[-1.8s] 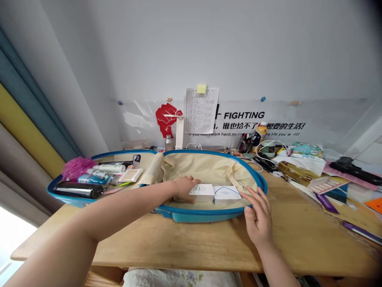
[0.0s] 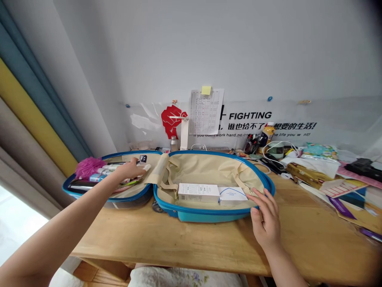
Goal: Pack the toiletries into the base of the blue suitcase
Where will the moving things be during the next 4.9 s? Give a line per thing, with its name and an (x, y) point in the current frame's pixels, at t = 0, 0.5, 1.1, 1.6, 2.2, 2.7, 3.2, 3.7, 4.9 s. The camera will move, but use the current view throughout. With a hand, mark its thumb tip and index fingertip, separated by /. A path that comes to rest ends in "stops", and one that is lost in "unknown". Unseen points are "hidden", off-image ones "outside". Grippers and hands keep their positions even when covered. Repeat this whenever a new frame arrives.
pack of cotton swabs: (143, 168) (218, 179) (239, 196) (232, 195) stops
tall black bottle: (84, 186) (84, 186) (84, 186) (84, 186) (94, 187) (95, 187) (124, 161) (204, 194) (200, 202)
left hand: (145, 171)/(137, 160) (216, 192)/(219, 166) (238, 213)/(239, 184) (205, 174)/(207, 163) (82, 191)/(100, 179) (89, 188)/(102, 182) (133, 168)/(132, 154) (207, 199)/(208, 183) (190, 206)/(195, 195)

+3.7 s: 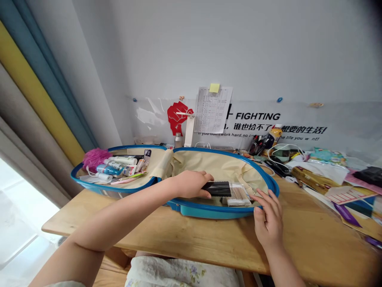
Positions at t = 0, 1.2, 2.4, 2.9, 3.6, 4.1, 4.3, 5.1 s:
tall black bottle: (210, 189) (204, 198) stops
slim white bottle: (125, 160) (125, 160) hidden (176, 145) (195, 174) (195, 176) stops
left hand: (210, 196)/(212, 180) (192, 201)/(197, 192) unknown

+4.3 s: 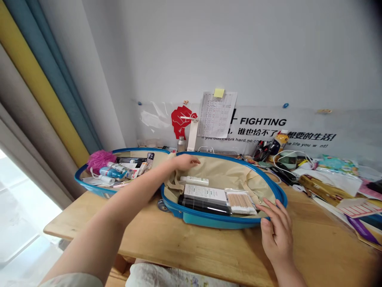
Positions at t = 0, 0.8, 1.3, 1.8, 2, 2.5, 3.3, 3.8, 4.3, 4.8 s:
small clear bottle: (128, 166) (128, 166) (129, 165) (183, 160) (201, 169) (200, 174) stops
small blue bottle: (112, 173) (112, 173) (112, 173) (112, 173) (112, 173) (112, 173) (112, 173) (112, 173) (120, 170) (172, 154)

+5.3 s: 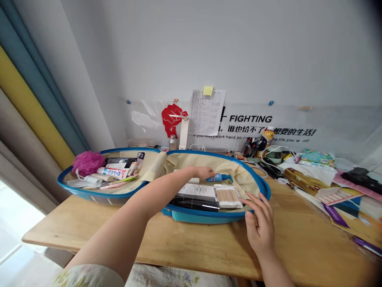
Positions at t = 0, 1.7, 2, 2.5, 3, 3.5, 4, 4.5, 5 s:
toothpaste tube: (113, 172) (113, 172) (114, 172) (114, 172) (128, 153) (210, 162) (222, 174) (219, 175) (216, 176)
left hand: (217, 173)/(213, 176) (119, 163)/(122, 162) (105, 173)/(114, 168) (109, 175)/(115, 169) (126, 154)/(128, 151) (204, 161)/(207, 158) (216, 178)/(218, 171) (213, 174)/(219, 170) (151, 149)/(158, 148)

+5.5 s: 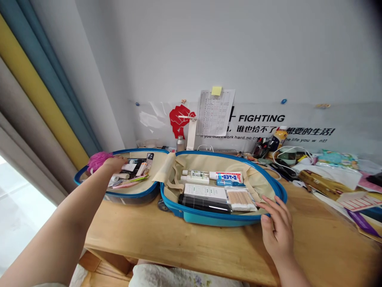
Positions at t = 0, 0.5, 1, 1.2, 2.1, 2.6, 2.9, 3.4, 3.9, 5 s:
small white squeeze tube: (128, 167) (129, 165) (193, 169) (199, 176) (195, 181) stops
small white stick tube: (121, 176) (121, 176) (121, 176) (121, 176) (121, 176) (121, 176) (127, 169) (136, 156) (146, 143) (205, 181)
left hand: (121, 169)/(126, 164) (123, 168)/(127, 163) (186, 173)/(189, 166) (190, 180)/(192, 173) (188, 182)/(192, 177) (190, 175)/(193, 175) (154, 152)/(160, 149) (125, 160)/(129, 160) (146, 149)/(146, 143) (187, 162)/(189, 162)

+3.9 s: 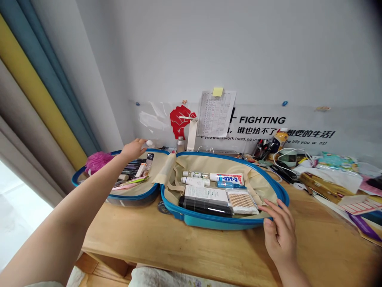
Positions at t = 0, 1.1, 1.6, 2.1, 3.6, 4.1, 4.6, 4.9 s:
small white stick tube: (146, 143) (206, 183) stops
small pale pink box: (141, 170) (141, 170) (140, 172) (145, 156) (194, 170) stops
small white bottle: (108, 180) (108, 180) hidden hidden hidden (109, 181) (131, 161) (176, 156)
left hand: (146, 149)/(146, 143) (187, 163)/(190, 163) (145, 170)/(140, 167) (151, 160)/(146, 159) (149, 156)/(148, 157) (132, 175)/(119, 174) (140, 159)/(128, 158) (183, 157)/(172, 153)

